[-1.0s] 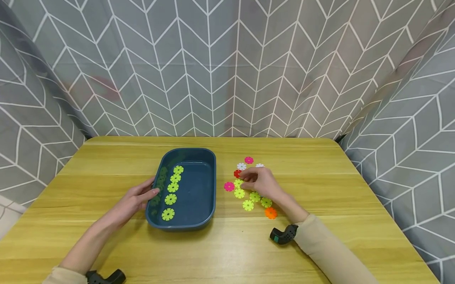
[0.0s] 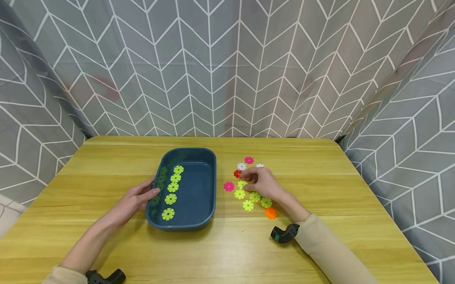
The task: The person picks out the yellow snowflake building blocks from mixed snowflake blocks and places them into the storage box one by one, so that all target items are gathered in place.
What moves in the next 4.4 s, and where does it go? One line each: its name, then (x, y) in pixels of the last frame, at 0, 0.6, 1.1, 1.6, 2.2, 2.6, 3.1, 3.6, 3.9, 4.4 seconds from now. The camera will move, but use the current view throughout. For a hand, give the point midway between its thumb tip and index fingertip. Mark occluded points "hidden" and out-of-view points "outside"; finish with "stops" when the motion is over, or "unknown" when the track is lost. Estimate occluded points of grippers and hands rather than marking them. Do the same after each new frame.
yellow snowflake block: (242, 185) (244, 182) (246, 180) (245, 180) (243, 179) (243, 179) (241, 178) (226, 168) (213, 163) (193, 162)
right hand: (240, 185) (241, 185) (243, 181) (244, 180) (243, 179) (242, 178) (241, 176) (226, 166) (212, 161) (192, 158)

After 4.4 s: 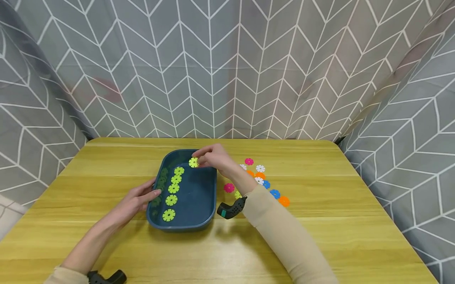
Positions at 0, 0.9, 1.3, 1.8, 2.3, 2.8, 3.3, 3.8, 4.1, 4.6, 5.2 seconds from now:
yellow snowflake block: (193, 163) (187, 165) (189, 167) (190, 168) (187, 168) (190, 172) stops
right hand: (193, 159) (183, 162) (187, 163) (188, 163) (185, 163) (188, 167) (188, 166) (187, 166) (186, 166) (184, 160) (217, 164)

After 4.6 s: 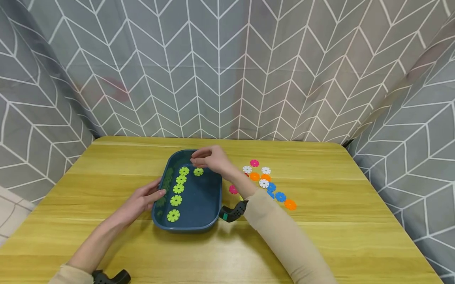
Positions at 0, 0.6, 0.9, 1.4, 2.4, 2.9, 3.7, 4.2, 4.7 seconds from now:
right hand: (190, 159) (223, 165) (234, 174) (250, 188) (243, 197) (243, 197) (244, 195) (244, 193) (243, 187)

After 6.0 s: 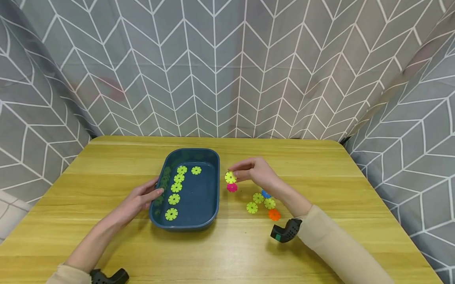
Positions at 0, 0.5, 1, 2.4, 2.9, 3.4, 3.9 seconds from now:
yellow snowflake block: (230, 177) (213, 172) (201, 170) (187, 170) (188, 174) (192, 178) (193, 179)
right hand: (229, 172) (211, 167) (199, 165) (182, 165) (180, 168) (182, 169) (184, 170)

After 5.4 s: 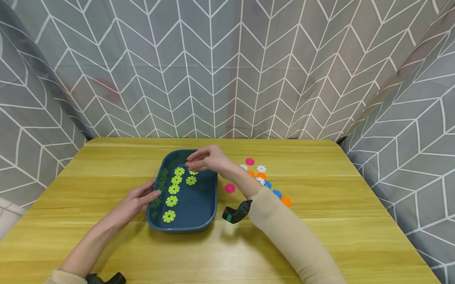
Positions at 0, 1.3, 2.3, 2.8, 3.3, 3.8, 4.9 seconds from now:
right hand: (186, 163) (230, 175) (256, 190) (257, 194) (258, 194) (256, 196) (255, 197)

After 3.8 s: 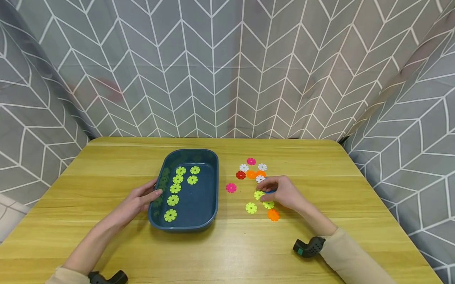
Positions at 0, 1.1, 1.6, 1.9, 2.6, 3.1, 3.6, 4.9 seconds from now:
yellow snowflake block: (259, 195) (259, 194) (260, 192) (260, 191) (248, 186) (242, 182) (230, 176) (191, 168)
right hand: (257, 196) (256, 196) (257, 193) (257, 193) (248, 187) (241, 182) (230, 176) (190, 164)

